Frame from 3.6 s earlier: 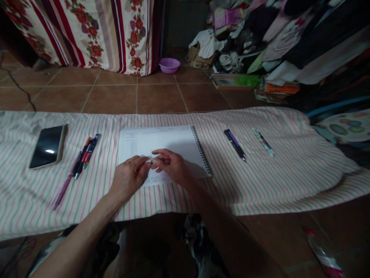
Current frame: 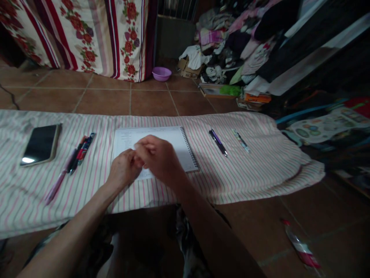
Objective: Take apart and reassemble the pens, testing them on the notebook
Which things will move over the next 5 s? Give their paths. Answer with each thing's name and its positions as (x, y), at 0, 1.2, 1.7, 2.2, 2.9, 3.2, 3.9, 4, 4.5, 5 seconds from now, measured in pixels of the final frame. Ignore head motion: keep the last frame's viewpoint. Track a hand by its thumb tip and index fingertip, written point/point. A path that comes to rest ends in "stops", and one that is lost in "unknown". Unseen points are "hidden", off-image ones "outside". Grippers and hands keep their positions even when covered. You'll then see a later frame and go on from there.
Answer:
white pen: hidden (143, 155) (143, 155) (142, 155) (143, 156) (144, 156) (133, 158) (131, 159) (120, 161) (120, 161)
small pen tip cone: hidden (154, 152) (156, 150) (157, 149) (159, 146) (158, 146) (153, 148) (153, 148) (153, 151) hidden

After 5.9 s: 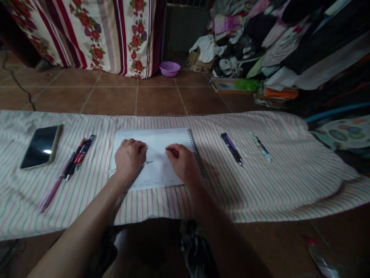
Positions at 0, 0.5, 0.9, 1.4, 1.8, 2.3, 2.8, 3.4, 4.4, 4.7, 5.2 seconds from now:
white pen: (113, 171) (113, 171) (113, 171) (113, 171) (113, 171) (113, 171) (141, 163) (144, 163) stops
left hand: (146, 148)/(145, 147) (145, 147)/(146, 150) (146, 152)/(147, 154) (150, 154)/(150, 155) (153, 156)/(154, 156) (149, 155)/(150, 154) (143, 162)/(145, 161) (146, 167)/(148, 161) (145, 165)/(146, 161) (146, 165)/(147, 159) (142, 161)/(144, 159)
right hand: (168, 152)/(165, 150) (174, 152)/(168, 150) (169, 151)/(166, 150) (158, 157)/(156, 151) (157, 158)/(154, 153) (156, 154)/(156, 151) (161, 149)/(159, 150) (158, 151)/(158, 154) (155, 154)/(153, 155) (153, 155)/(151, 155) (151, 159)/(148, 159)

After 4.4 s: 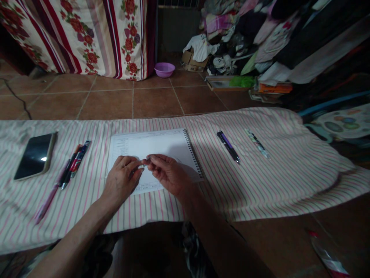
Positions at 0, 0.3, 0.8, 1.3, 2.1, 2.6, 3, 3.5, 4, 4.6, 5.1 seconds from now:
right hand: (151, 157)/(149, 158) (148, 158)/(146, 158) (147, 162)/(144, 162) (146, 164)/(142, 164) (149, 161)/(147, 160) (157, 160)/(152, 160) (156, 161)/(151, 162) (154, 164)/(150, 163) (153, 164)/(148, 164) stops

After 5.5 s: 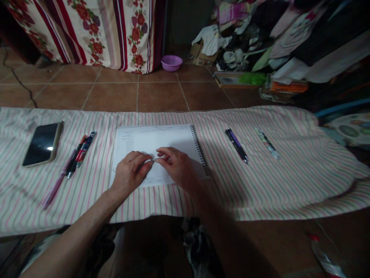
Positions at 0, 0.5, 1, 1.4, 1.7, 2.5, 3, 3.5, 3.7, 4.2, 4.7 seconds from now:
small pen tip cone: hidden (183, 156) (178, 153) (162, 155) (160, 155) (166, 147) (170, 146) (160, 154) (159, 155) stops
right hand: (158, 159)/(157, 153) (187, 151)/(186, 150) (176, 153)/(174, 153) (164, 157)/(160, 153) (164, 157)/(159, 155) (167, 149)/(165, 147) (168, 146)/(168, 145) (161, 152)/(160, 150) (159, 153)/(159, 151) (158, 155)/(157, 153) (157, 155)/(157, 153)

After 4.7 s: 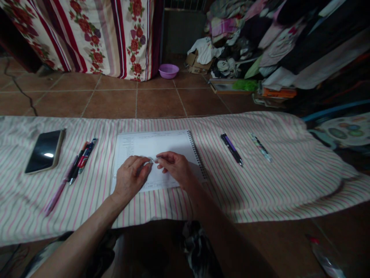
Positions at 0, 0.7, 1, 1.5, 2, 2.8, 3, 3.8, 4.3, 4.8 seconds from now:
right hand: (157, 160)/(156, 158) (157, 161)/(156, 158) (156, 162)/(155, 160) (156, 162)/(153, 163) (153, 162)/(156, 170) (154, 162)/(153, 166) (155, 165)/(152, 159) (154, 164)/(152, 160) (154, 165)/(152, 159) (154, 164)/(152, 163)

